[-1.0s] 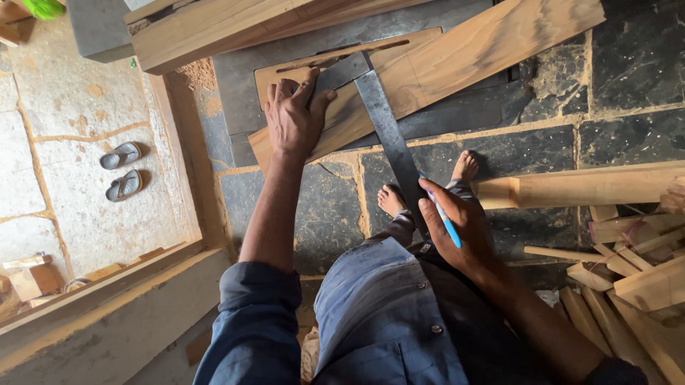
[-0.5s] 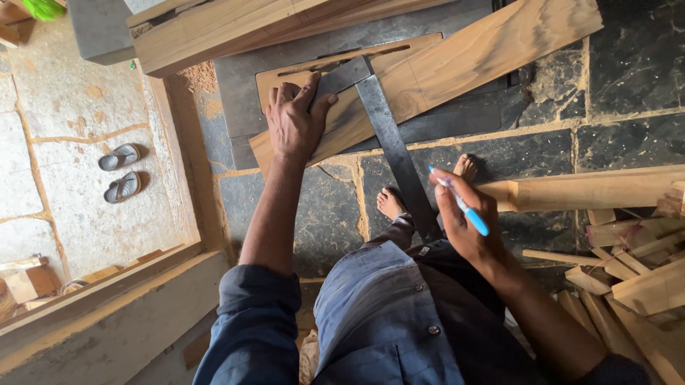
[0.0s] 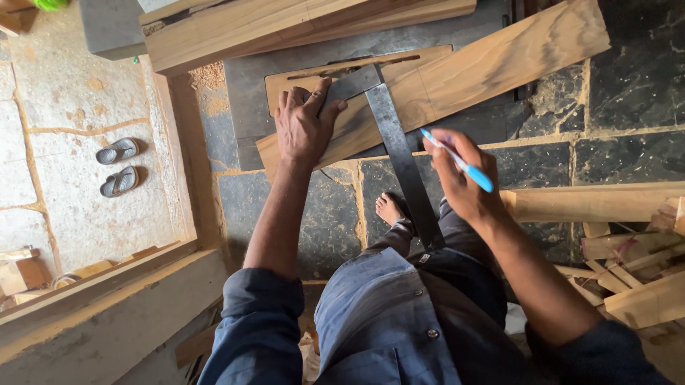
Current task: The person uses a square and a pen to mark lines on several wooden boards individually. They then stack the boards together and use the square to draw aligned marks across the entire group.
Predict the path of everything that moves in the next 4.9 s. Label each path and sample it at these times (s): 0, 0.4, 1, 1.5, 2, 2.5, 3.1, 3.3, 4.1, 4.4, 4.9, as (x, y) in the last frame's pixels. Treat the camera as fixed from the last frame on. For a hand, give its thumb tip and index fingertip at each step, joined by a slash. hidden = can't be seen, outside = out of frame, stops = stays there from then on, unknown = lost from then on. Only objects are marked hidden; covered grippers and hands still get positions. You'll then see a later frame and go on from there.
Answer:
metal try square: (392, 130) (389, 131) (383, 130) (380, 133) (380, 135) (381, 134) (383, 134) (382, 135) (371, 137) (282, 148) (289, 206)
blue and white pen: (457, 160) (421, 111) (432, 151) (435, 217) (438, 220) (447, 196) (421, 125) (420, 130) (413, 210) (382, 207) (400, 168)
wooden board with dark wavy grain: (439, 89) (439, 89) (439, 89) (439, 89) (439, 89) (439, 89) (439, 89) (439, 89) (439, 89) (439, 89) (413, 148)
left hand: (345, 104)/(326, 78) (344, 105)/(325, 81) (339, 111)/(321, 84) (342, 107)/(316, 87) (340, 107)/(316, 86) (341, 107)/(316, 87) (340, 108)/(315, 88) (341, 109)/(316, 88) (329, 117)/(306, 93) (189, 163)/(113, 144) (355, 150)/(335, 122)
right hand: (436, 146)/(431, 133) (400, 106)/(399, 104) (408, 145)/(405, 138) (416, 205)/(419, 181) (419, 207)/(420, 187) (426, 184)/(424, 169) (399, 119)/(398, 111) (400, 130)/(399, 123) (399, 194)/(399, 172) (363, 195)/(355, 173) (392, 198)/(369, 149)

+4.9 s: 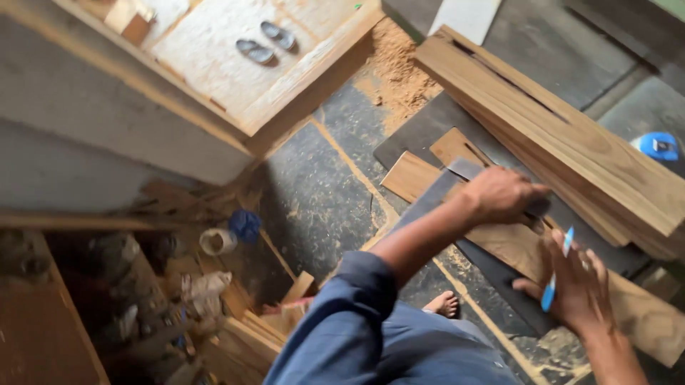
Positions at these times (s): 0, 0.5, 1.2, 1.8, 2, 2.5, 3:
metal try square: (430, 198) (389, 193) (386, 189) (412, 194) (421, 200) (426, 218) (422, 198)
blue and white pen: (558, 269) (529, 258) (503, 212) (418, 144) (420, 145) (401, 188) (456, 120)
wooden board with dark wavy grain: (530, 255) (500, 238) (406, 209) stops
left hand: (535, 222)/(545, 191) (491, 213)/(469, 185) (470, 183)/(458, 173) (460, 160)/(457, 166) (470, 171)/(466, 169) (509, 195)/(507, 195) (498, 200)/(494, 199)
right hand: (519, 278)/(551, 234) (493, 268)/(518, 231) (486, 205)/(493, 188) (397, 152)/(400, 158) (401, 155)/(407, 162) (391, 176)/(397, 172) (433, 124)/(440, 127)

